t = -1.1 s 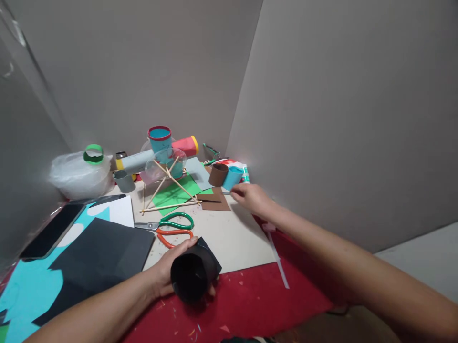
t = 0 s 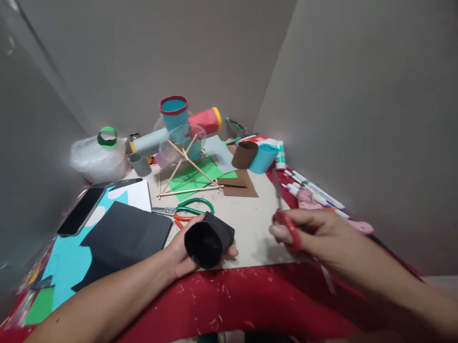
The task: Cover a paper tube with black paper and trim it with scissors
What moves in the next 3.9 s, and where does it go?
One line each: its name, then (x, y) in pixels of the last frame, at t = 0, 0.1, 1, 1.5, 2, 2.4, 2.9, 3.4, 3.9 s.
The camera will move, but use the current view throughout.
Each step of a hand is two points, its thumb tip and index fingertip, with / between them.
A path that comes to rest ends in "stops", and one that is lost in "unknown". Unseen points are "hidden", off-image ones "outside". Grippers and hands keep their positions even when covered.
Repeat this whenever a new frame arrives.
black paper tube: (208, 241) (206, 238) (205, 239) (204, 235) (216, 231) (221, 226) (226, 212) (223, 212) (210, 226)
red-handled scissors: (282, 215) (271, 225) (351, 206) (291, 224) (275, 261) (262, 235) (254, 213) (249, 207) (233, 238)
left hand: (206, 213)/(229, 234) (206, 213)/(227, 230) (214, 217)/(226, 230) (212, 211)/(226, 226) (200, 215)/(221, 221) (201, 214)/(226, 223) (202, 213)/(222, 218) (202, 211)/(218, 213) (193, 207)/(218, 218)
right hand: (263, 227)/(292, 245) (251, 239)/(278, 257) (339, 207)/(337, 213) (262, 228)/(252, 219) (245, 254)/(233, 234) (239, 235)/(228, 226) (241, 218)/(233, 212) (234, 215)/(228, 211) (214, 253)/(205, 250)

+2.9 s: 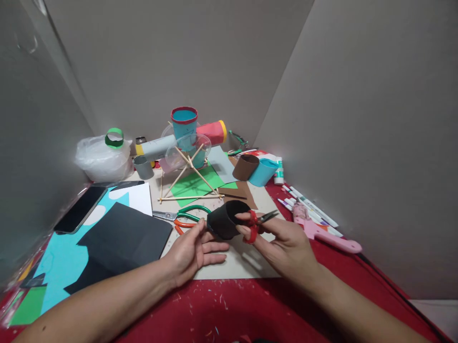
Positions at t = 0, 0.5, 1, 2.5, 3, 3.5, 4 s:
black paper tube: (228, 220) (224, 220) (212, 233) (202, 239) stops
red-handled scissors: (256, 223) (252, 217) (236, 246) (239, 248) stops
left hand: (203, 220)/(223, 226) (204, 218)/(218, 221) (195, 213)/(219, 226) (199, 209)/(224, 233) (201, 218)/(225, 240) (201, 216)/(227, 242) (202, 220)/(225, 238)
right hand: (243, 227)/(235, 221) (237, 223)/(230, 219) (217, 260)/(208, 256) (238, 259)/(256, 268) (227, 262)/(251, 272) unknown

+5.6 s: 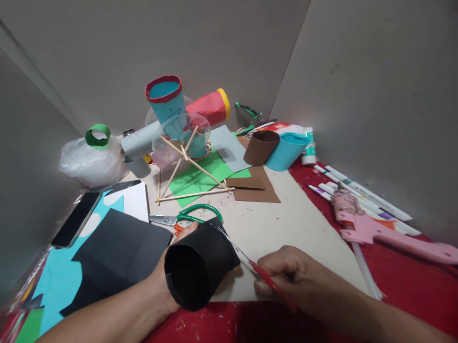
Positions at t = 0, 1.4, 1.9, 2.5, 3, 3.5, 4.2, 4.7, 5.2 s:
black paper tube: (200, 265) (206, 273) (208, 270) (211, 266) (214, 241) (211, 240) stops
red-handled scissors: (258, 269) (261, 270) (260, 269) (262, 263) (262, 251) stops
left hand: (195, 224)/(214, 239) (201, 233)/(206, 245) unknown
right hand: (246, 291)/(291, 303) (258, 290)/(291, 308) (260, 292)/(295, 310) (251, 283)/(293, 297) (245, 266)/(290, 279) (246, 269)/(295, 276) (250, 269)/(295, 279) (243, 268)/(296, 279) (248, 272)/(301, 277)

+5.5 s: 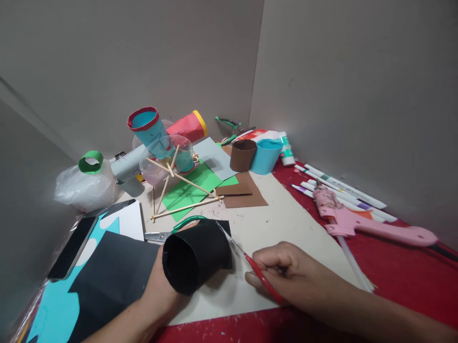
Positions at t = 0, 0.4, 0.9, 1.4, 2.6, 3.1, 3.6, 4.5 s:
black paper tube: (196, 256) (196, 256) (189, 252) (197, 267) (244, 328) (244, 328) (244, 328) (212, 254)
red-handled scissors: (250, 260) (248, 260) (253, 253) (264, 240) (280, 299) (287, 251) (274, 235) (293, 230)
small black paper scrap: hidden hidden (230, 217) (232, 213) (210, 262) (166, 230) hidden hidden
left hand: (203, 256)/(201, 229) (206, 254)/(202, 237) (194, 249)/(193, 235) (197, 243)/(198, 231) (213, 264)/(208, 267) (154, 218)/(155, 233) unknown
right hand: (238, 283)/(285, 280) (236, 278)/(284, 280) (239, 265)/(284, 279) (261, 228)/(281, 281) (291, 303)/(313, 326) (289, 243)/(305, 288) (275, 227)/(303, 279) (288, 235)/(265, 263)

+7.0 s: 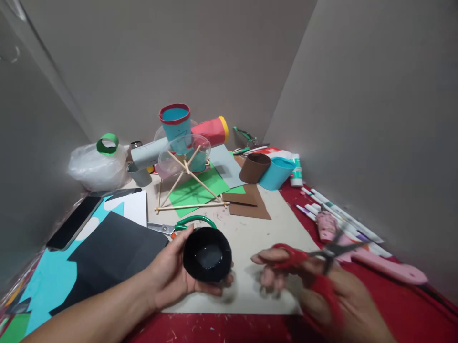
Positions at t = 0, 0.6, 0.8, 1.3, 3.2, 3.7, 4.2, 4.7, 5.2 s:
black paper tube: (208, 254) (199, 265) (192, 266) (182, 269) (180, 273) (181, 272) (183, 277) (185, 278) (186, 280)
red-handled scissors: (315, 262) (246, 270) (244, 272) (237, 277) (239, 280) stops
left hand: (197, 229)/(225, 248) (203, 227)/(227, 246) (199, 227)/(223, 244) (190, 233)/(206, 240) (193, 234)/(212, 246) (193, 234)/(211, 248) (197, 238)/(213, 256) (196, 237)/(216, 259) (194, 236)/(214, 253)
right hand: (276, 278)/(266, 271) (246, 282)/(277, 294) (243, 285)/(274, 298) (245, 295)/(261, 305) (248, 299)/(270, 312) (249, 294)/(268, 311) (249, 301)/(269, 315) stops

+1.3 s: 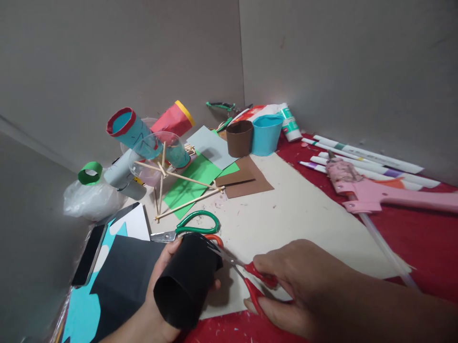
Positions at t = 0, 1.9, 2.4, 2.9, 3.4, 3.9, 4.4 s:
black paper tube: (187, 280) (186, 285) (185, 285) (188, 289) (190, 291) stops
left hand: (186, 240)/(204, 241) (189, 240)/(213, 245) (187, 240)/(210, 249) (194, 243)/(214, 257) (193, 242)/(217, 260) (190, 242)/(214, 254) (192, 242)/(214, 259)
right hand: (259, 290)/(279, 297) (261, 295)/(286, 306) (261, 289)/(285, 305) (262, 299)/(286, 310) (263, 296)/(287, 311) (265, 296)/(285, 309) (264, 291)/(286, 307)

